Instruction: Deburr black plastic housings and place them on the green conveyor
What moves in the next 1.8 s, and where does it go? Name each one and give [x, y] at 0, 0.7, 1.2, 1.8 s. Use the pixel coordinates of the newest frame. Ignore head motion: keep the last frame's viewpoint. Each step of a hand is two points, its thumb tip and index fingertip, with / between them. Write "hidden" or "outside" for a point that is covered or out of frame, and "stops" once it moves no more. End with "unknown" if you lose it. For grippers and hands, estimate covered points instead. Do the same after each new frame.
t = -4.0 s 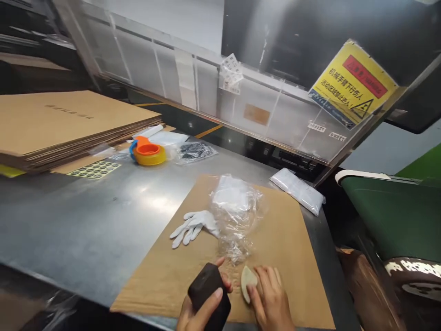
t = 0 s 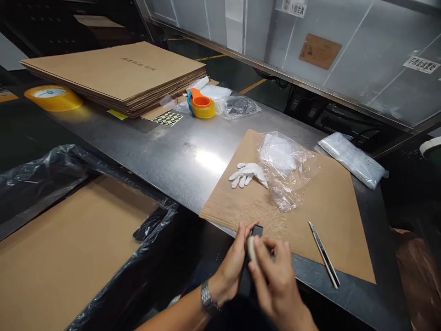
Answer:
black plastic housing: [251, 257] [245, 248] [255, 262] [256, 268]
beige wedge-shaped polishing pad: [252, 250] [289, 229] [292, 222] [292, 222]
cream and black deburring knife: [324, 256] [324, 256] [324, 256] [321, 243]
left hand: [246, 224]/[260, 224] [256, 229]/[253, 222] [256, 231]/[268, 235] [257, 237]/[261, 230]
right hand: [258, 266]/[254, 238] [287, 233]/[290, 219] [284, 242]/[279, 230] [318, 239]/[322, 238]

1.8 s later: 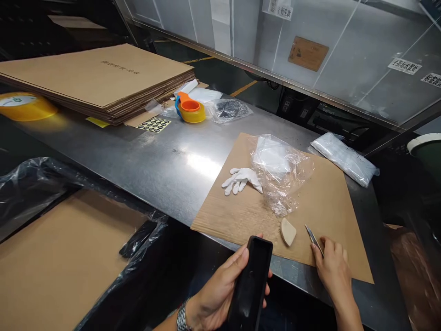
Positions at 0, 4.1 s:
black plastic housing: [251, 282] [217, 253]
cream and black deburring knife: [317, 246] [238, 297]
left hand: [251, 248]/[256, 239] [194, 248]/[199, 220]
right hand: [314, 242]/[318, 241] [257, 314]/[246, 293]

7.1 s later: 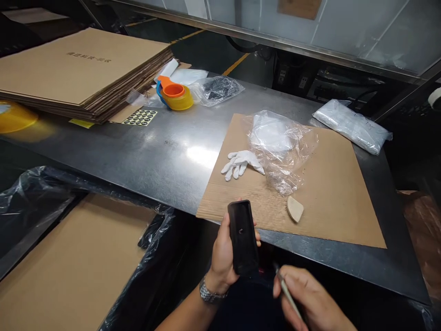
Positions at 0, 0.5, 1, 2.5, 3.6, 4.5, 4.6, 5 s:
black plastic housing: [243, 237] [256, 250] [267, 255] [263, 272] [255, 240] stops
cream and black deburring knife: [289, 297] [321, 210] [333, 226] stops
left hand: [230, 213]/[248, 207] [250, 222]/[273, 241] [262, 230]/[275, 247] [260, 236]/[282, 263] [255, 220]/[258, 216] [255, 210]/[271, 236] [254, 211]/[270, 235] [252, 209]/[266, 225]
right hand: [283, 274]/[270, 297] [312, 224]/[310, 213] [255, 289]/[253, 278] [277, 233]/[276, 247] [287, 219]/[281, 217] [264, 204]/[258, 207] [263, 206]/[258, 207] [277, 191]/[270, 195]

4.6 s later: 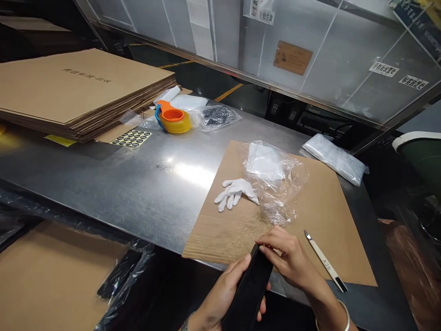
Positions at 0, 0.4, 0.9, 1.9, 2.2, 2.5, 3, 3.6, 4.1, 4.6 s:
black plastic housing: [249, 290] [250, 286] [252, 277] [260, 250] [259, 236] [257, 234] [270, 267] stops
small clear plastic bag: hidden hidden hidden hidden [278, 194] [277, 189] [286, 219] [273, 242] [275, 286] [280, 261]
left hand: [249, 251]/[267, 282] [248, 250]/[262, 269] [250, 252]/[261, 263] [261, 237]/[262, 228] [256, 232]/[252, 214] [247, 229]/[247, 212] [278, 212]/[276, 200] [268, 237]/[270, 216] [261, 267]/[268, 233] [278, 271]/[274, 268]
right hand: [260, 248]/[254, 248] [274, 229]/[267, 233] [267, 242]/[265, 257] [288, 216]/[279, 222] [280, 188]/[281, 189] [280, 180]/[280, 180] [302, 214]/[295, 226] [332, 248]/[308, 225] [295, 280]/[294, 285] [288, 267]/[291, 273]

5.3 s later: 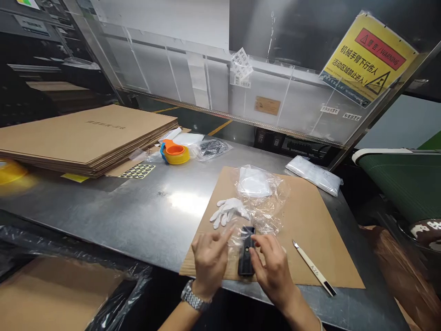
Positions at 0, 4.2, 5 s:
black plastic housing: hidden [259, 257] [247, 319]
beige wedge-shaped polishing pad: [277, 253] [277, 253] [266, 298]
left hand: [221, 239]/[232, 230] [267, 253]/[266, 246] [254, 321]/[264, 311]
right hand: [253, 249]/[248, 241] [283, 272]/[278, 247] [268, 318]/[256, 287]

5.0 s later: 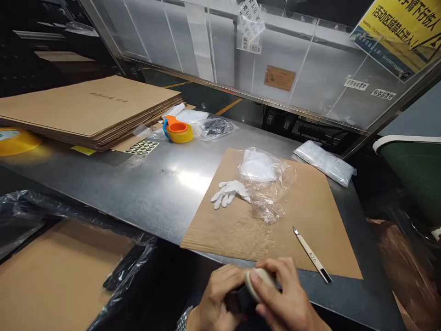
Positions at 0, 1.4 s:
black plastic housing: [239, 299] [236, 274]
left hand: [246, 302]/[256, 294] [241, 268]/[246, 252]

